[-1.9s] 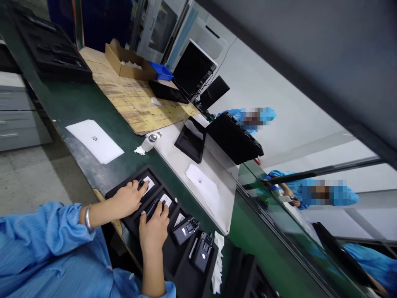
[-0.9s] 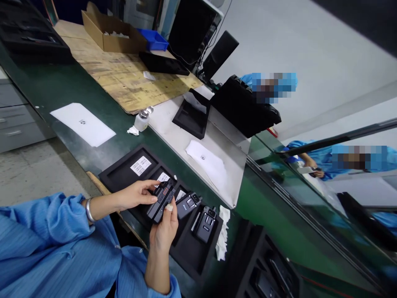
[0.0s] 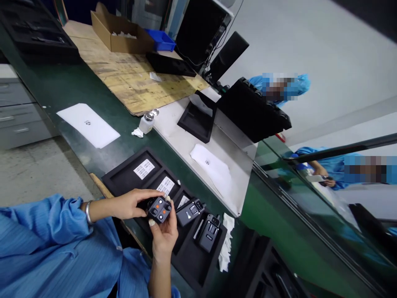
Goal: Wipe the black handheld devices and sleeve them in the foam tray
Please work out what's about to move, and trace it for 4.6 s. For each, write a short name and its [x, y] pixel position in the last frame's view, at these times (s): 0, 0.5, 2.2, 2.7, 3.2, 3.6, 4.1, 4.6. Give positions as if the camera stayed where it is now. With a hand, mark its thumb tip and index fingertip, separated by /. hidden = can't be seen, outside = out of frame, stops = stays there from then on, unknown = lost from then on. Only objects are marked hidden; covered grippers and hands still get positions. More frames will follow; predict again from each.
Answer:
black handheld device: [153, 205] [154, 205] [158, 184] [153, 162] [151, 162] [148, 166] stops
black handheld device: [161, 209] [161, 209] [171, 199] [167, 183] [165, 191] [164, 195] [165, 190] [165, 190]
black foam tray: [167, 222] [167, 222] [167, 222] [167, 222] [167, 222] [167, 222] [171, 214] [172, 202]
left hand: [146, 215]/[163, 194] [147, 216]/[166, 192] [160, 170]/[159, 168] [155, 165]/[155, 153] [156, 164]/[155, 144] [156, 208]/[168, 188] [145, 195]/[156, 192] [146, 195]/[156, 194]
right hand: [152, 219]/[171, 203] [150, 216]/[168, 198] [182, 195]/[178, 191] [163, 181]/[176, 171] [177, 194]/[188, 187] [197, 245]/[212, 244] [198, 250]/[215, 246] unknown

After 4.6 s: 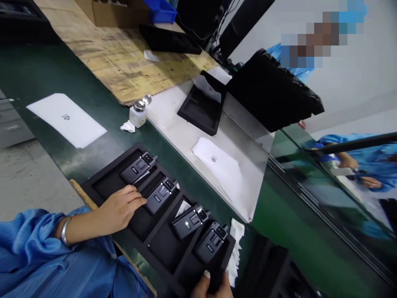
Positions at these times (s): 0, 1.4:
black foam tray: [163, 220] [153, 213]

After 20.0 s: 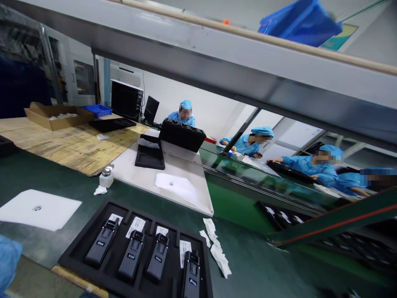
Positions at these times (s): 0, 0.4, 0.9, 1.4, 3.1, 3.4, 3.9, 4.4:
black handheld device: [102, 243] [102, 243] [112, 235] [119, 215] stops
black handheld device: [132, 255] [132, 255] [132, 255] [132, 255] [141, 222] [138, 230] stops
black handheld device: [158, 257] [158, 257] [162, 257] [162, 245] [166, 232] [166, 234] [168, 232] [165, 238]
black handheld device: [191, 276] [191, 276] [191, 276] [191, 276] [193, 274] [193, 275] [194, 264] [172, 239]

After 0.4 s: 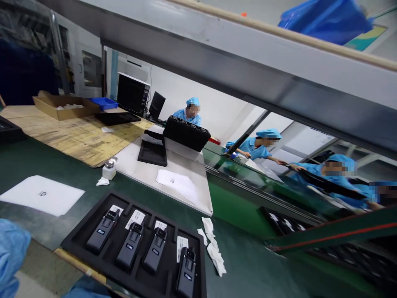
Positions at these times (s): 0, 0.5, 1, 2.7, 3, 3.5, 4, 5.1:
black handheld device: [103, 231] [110, 225] [119, 206] stops
black handheld device: [130, 245] [130, 245] [130, 245] [139, 214] [136, 221] stops
black handheld device: [155, 250] [157, 249] [158, 238] [163, 226] [163, 227] [165, 226] [162, 231] [163, 245]
black handheld device: [187, 272] [187, 272] [187, 272] [187, 267] [187, 268] [188, 259] [169, 233] [171, 247]

